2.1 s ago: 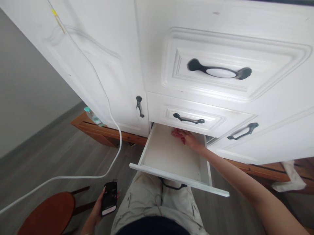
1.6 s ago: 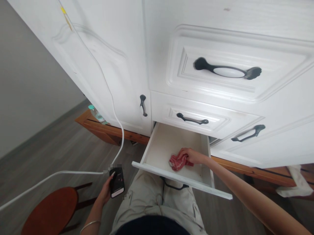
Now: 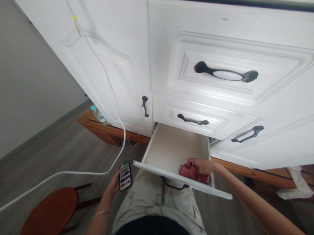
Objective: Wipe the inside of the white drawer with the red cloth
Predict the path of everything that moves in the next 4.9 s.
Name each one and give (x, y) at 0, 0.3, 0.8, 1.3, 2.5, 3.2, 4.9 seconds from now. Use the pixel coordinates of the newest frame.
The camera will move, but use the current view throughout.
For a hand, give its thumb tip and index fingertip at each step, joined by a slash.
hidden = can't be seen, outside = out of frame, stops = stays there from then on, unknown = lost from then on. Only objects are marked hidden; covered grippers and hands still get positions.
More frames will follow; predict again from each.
red cloth: (193, 173) (191, 168) (184, 156) (183, 157) (183, 159) stops
black smartphone: (126, 176) (124, 171) (121, 165) hidden (69, 101) (74, 109) (76, 120)
left hand: (124, 169)/(127, 171) (119, 168)/(123, 165) (117, 157)/(122, 157) unknown
right hand: (200, 172)/(189, 169) (198, 166)/(188, 164) (191, 159)/(184, 154) (189, 159)/(183, 155) (189, 160)/(183, 156) stops

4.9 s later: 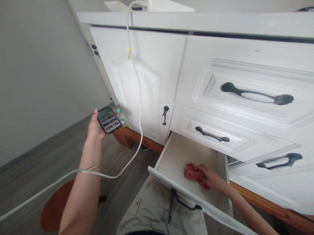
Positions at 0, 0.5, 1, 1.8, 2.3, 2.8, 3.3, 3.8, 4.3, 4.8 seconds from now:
red cloth: (196, 175) (197, 177) (200, 180) hidden hidden (202, 179) stops
black smartphone: (108, 120) (72, 118) (67, 121) (88, 129) (92, 130) (111, 125) (112, 126) stops
left hand: (96, 111)/(109, 111) (50, 122)/(65, 110) (45, 123)/(73, 108) (66, 124)/(86, 105) (70, 127)/(90, 105) (95, 123)/(111, 114) (97, 123)/(113, 114) (96, 124)/(112, 115) (97, 126)/(116, 118) (95, 126)/(112, 117)

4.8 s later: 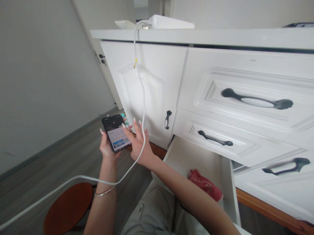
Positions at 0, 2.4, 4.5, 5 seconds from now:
black smartphone: (117, 133) (117, 135) (122, 140) (122, 145)
left hand: (102, 130)/(118, 121) (100, 134)/(121, 127) (121, 139)/(122, 135) unknown
right hand: (132, 146)/(125, 127) (108, 148)/(130, 120) (228, 185)/(224, 175) (220, 186)/(213, 179)

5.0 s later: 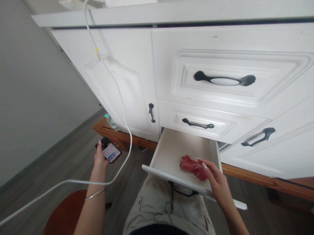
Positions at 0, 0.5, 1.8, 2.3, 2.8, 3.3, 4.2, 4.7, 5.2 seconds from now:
black smartphone: (109, 146) (110, 150) (112, 152) (112, 153) (112, 151) (111, 149) (108, 145) (84, 134) (79, 144)
right hand: (204, 166)/(199, 161) (203, 167)/(198, 162) (204, 167)/(199, 162) (204, 167)/(199, 162) (203, 167)/(198, 162) (202, 167)/(198, 162) (184, 174)/(179, 166) (173, 178)/(167, 173) (173, 177)/(167, 173)

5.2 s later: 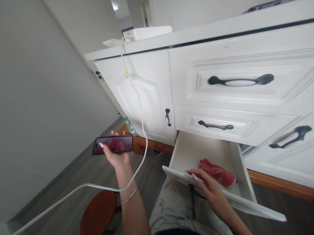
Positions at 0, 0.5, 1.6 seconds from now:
black smartphone: (113, 145) (124, 144) (110, 155)
left hand: (102, 144)/(111, 136) (99, 152)/(111, 134) (80, 160)/(95, 140)
right hand: (194, 177)/(188, 174) (166, 166)/(164, 149) (155, 174)/(153, 158)

